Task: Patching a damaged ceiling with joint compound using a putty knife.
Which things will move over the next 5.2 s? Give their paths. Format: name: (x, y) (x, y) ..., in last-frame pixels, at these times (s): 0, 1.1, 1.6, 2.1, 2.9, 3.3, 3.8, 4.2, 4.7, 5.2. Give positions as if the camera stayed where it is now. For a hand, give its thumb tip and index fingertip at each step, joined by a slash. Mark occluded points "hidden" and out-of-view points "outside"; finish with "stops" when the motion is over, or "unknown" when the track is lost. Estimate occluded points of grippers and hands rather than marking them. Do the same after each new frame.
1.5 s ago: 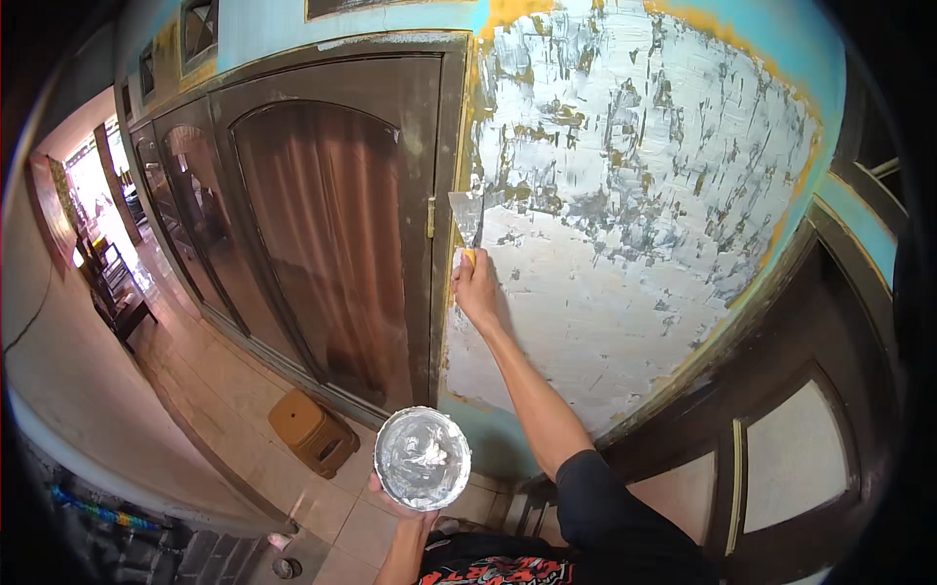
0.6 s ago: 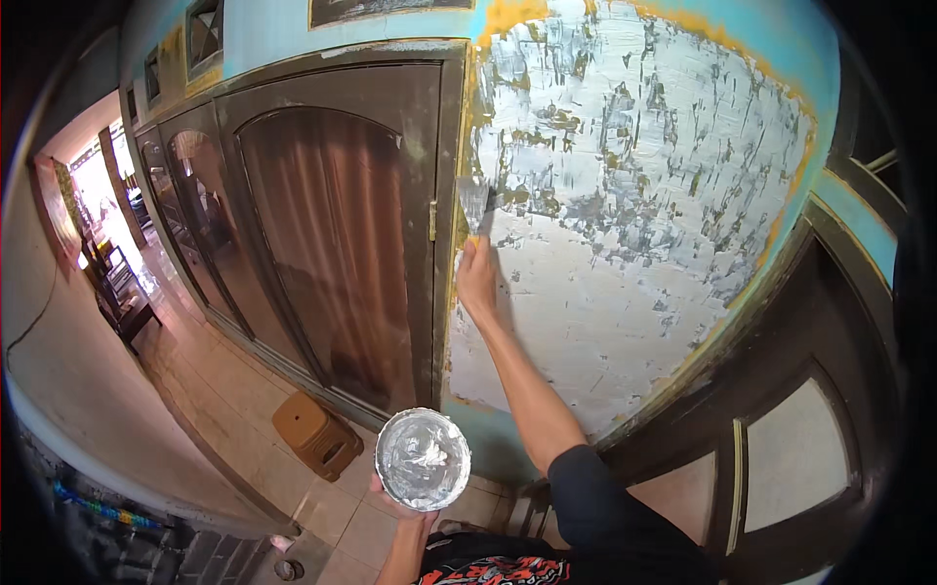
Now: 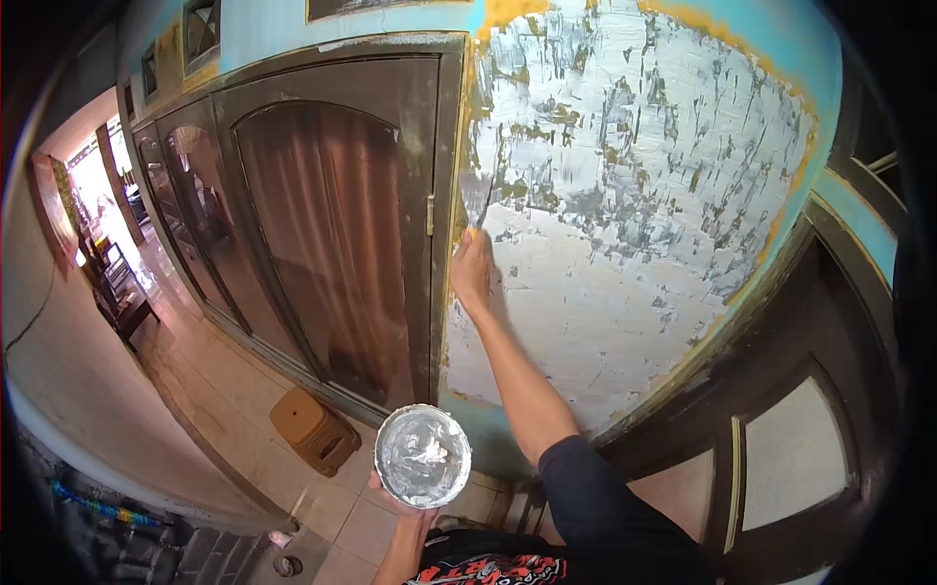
putty knife with yellow handle: (474, 214) (473, 253) (469, 260) (466, 261) (472, 191) (464, 210) (491, 315) (573, 406) (569, 465) (606, 485)
round tub of joint compound: (423, 458) (419, 459) (415, 460) (418, 458) (424, 459) (415, 460) (426, 458) (471, 434) (524, 420) (521, 416)
left hand: (362, 470)/(402, 429) (358, 473)/(397, 432) (361, 474)/(400, 432) (361, 470)/(403, 430) (365, 474)/(408, 432) (358, 477)/(400, 432) (367, 471)/(407, 429) (406, 434)/(451, 405) (464, 408)/(509, 390) (470, 404)/(508, 387)
right hand: (463, 235)/(468, 235) (462, 266)/(466, 268) (463, 275)/(470, 273) (460, 277)/(466, 277) (463, 219)/(470, 222) (461, 231)/(467, 234) (481, 336)/(480, 334) (583, 421)/(565, 423) (577, 484)/(587, 472) (610, 502)/(617, 492)

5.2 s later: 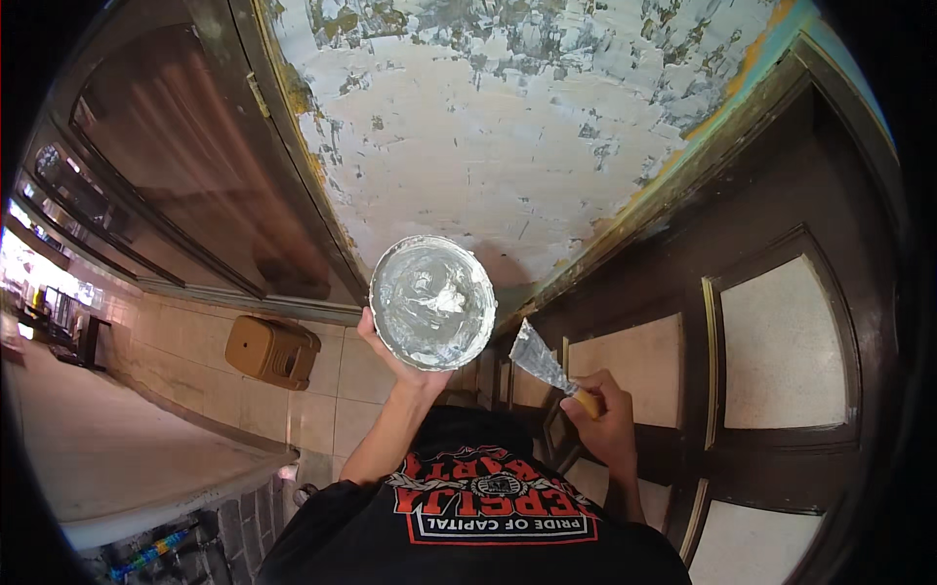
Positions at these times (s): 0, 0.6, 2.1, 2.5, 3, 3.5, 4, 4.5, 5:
putty knife with yellow handle: (556, 377) (579, 323) (527, 341) (518, 328) (532, 344) (520, 335) (534, 315) (589, 166) (405, 86)
round tub of joint compound: (432, 304) (467, 330) (456, 348) (471, 354) (452, 340) (459, 349) (453, 331) (447, 327) (392, 344)
left hand: (362, 306)/(410, 270) (408, 304)/(461, 291) (414, 387)/(459, 308) (421, 386)/(467, 306) (400, 388)/(439, 307) (412, 373)/(446, 309) (386, 361)/(428, 305) (378, 344)/(428, 297) (334, 372)/(371, 314)
right hand: (563, 401)/(570, 386) (601, 335)/(601, 326) (535, 370)/(542, 359) (531, 357)/(533, 351) (541, 369)/(543, 361) (529, 359)/(533, 353) (553, 335)/(543, 332) (582, 207)/(574, 192) (410, 118)/(419, 104)

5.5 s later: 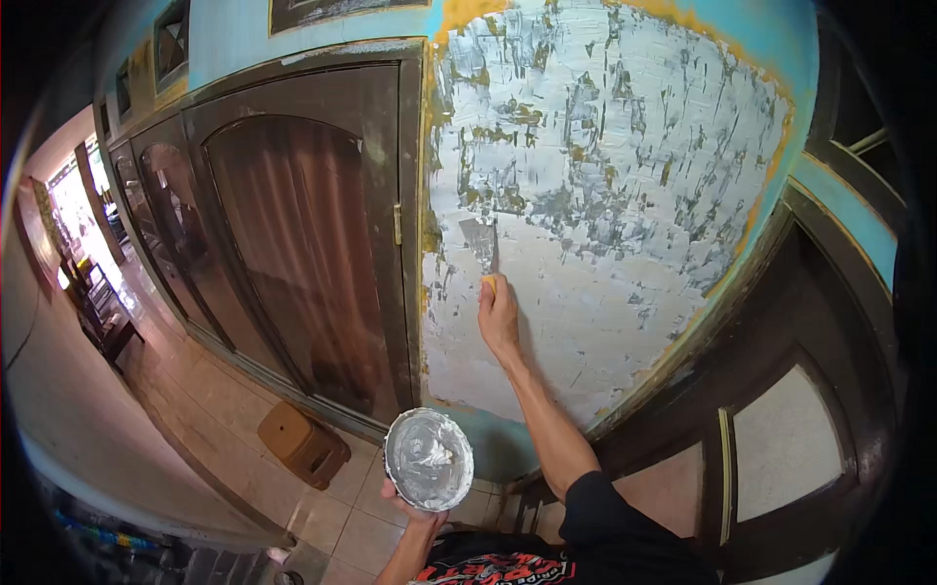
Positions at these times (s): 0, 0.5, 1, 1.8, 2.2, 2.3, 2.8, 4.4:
putty knife with yellow handle: (485, 259) (490, 237) (492, 257) (481, 239) (495, 227) (490, 267) (538, 422) (568, 469)
round tub of joint compound: (429, 459) (428, 460) (434, 456) (435, 455) (436, 455) (431, 453) (460, 425) hidden
left hand: (380, 477)/(412, 435) (379, 478)/(411, 435) (381, 471)/(417, 430) (382, 467)/(420, 430) (375, 467)/(420, 426) (370, 464)/(415, 424) (393, 429)/(441, 396) unknown
right hand: (485, 280)/(488, 275) (495, 256)/(495, 259) (496, 273)/(501, 270) (475, 261)/(482, 260) (489, 254)/(493, 255) (488, 291)/(491, 291) (544, 449)/(553, 422) (575, 497)/(581, 472)

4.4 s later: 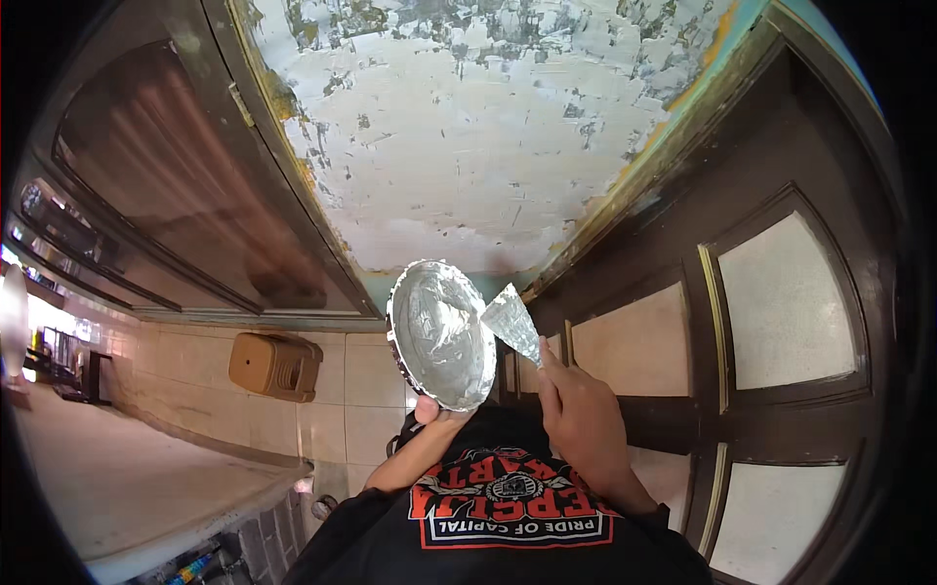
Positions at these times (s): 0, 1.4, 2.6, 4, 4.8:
putty knife with yellow handle: (529, 345) (502, 293) (602, 261) (460, 144) (437, 87)
round tub of joint compound: hidden (473, 341) (496, 320) (387, 361) (371, 367)
right hand: (545, 381)/(547, 346) (531, 323)/(522, 292) (619, 283)/(598, 272) (459, 174)/(445, 162) (440, 112)/(434, 107)

